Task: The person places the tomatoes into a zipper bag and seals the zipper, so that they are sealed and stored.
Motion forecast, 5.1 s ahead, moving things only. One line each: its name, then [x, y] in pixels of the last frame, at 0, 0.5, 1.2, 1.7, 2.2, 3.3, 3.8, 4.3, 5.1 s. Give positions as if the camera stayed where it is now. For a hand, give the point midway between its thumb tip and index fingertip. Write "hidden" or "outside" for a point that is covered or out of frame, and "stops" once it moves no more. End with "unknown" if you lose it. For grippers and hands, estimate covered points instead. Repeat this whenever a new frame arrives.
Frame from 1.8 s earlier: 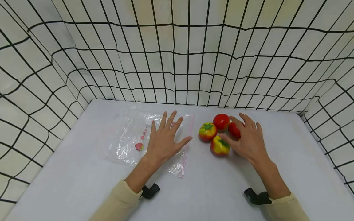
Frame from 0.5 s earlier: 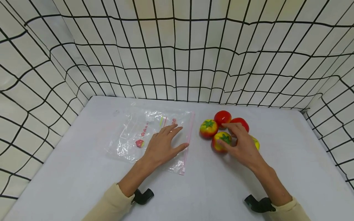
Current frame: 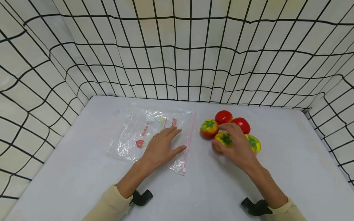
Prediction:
left hand: [176, 139] [175, 142] [174, 143] [174, 144] [174, 144] [168, 143] [171, 141] [171, 141] [167, 145]
right hand: [208, 135] [198, 140] [187, 144] [185, 146] [183, 148] [181, 149] [180, 148] [178, 143] [179, 140]

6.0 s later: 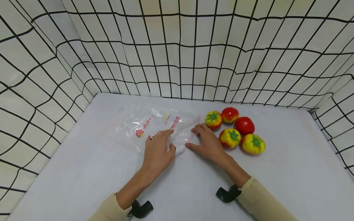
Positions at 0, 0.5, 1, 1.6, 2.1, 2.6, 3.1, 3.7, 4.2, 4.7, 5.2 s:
clear zipper bag: [155, 128] [156, 124] [156, 121] [158, 120] stops
left hand: [166, 137] [166, 132] [165, 130] [166, 131] [165, 129] stops
right hand: [182, 138] [182, 137] [182, 137] [183, 136] [183, 135] [183, 136] [183, 136] [185, 133] [194, 129] [204, 127] [213, 128]

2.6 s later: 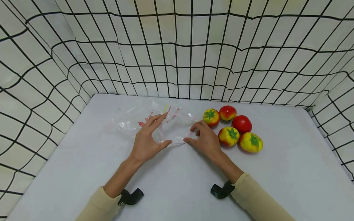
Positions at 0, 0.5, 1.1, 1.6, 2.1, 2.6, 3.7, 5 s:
yellow-red tomato with green stem: [228, 137] [228, 137] [228, 137] [228, 137] [228, 137] [228, 137] [228, 137] [218, 139]
right hand: [181, 135] [181, 136] [183, 133] [191, 128] [201, 126] [210, 127] [220, 133] [212, 139]

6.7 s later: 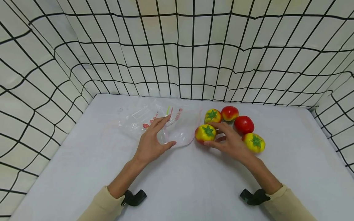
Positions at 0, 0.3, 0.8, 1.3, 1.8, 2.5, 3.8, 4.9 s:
yellow-red tomato with green stem: [205, 134] [203, 132] [196, 129] [193, 128] [193, 127] [185, 128] [178, 119] [178, 119]
right hand: [200, 133] [198, 132] [192, 130] [191, 129] [190, 129] [187, 128] [183, 128] [203, 121]

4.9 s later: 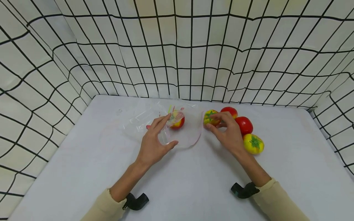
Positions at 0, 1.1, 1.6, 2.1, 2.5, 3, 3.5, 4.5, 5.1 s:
yellow-red tomato with green stem: [211, 118] [212, 119] [211, 119] [210, 118] [208, 120] [208, 123] [210, 125] [206, 126] [203, 129]
right hand: [202, 122] [210, 119] [208, 120] [203, 120] [201, 122] [203, 124] [204, 125] [199, 128] [197, 129]

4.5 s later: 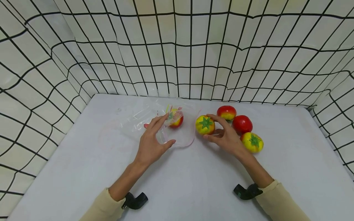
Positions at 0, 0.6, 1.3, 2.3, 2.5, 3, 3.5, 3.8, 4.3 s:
yellow-red tomato with green stem: [205, 125] [203, 127] [198, 129] [191, 127] [190, 127] [188, 125] [191, 125] [190, 124] [188, 123]
right hand: [199, 126] [197, 128] [193, 129] [188, 129] [187, 129] stops

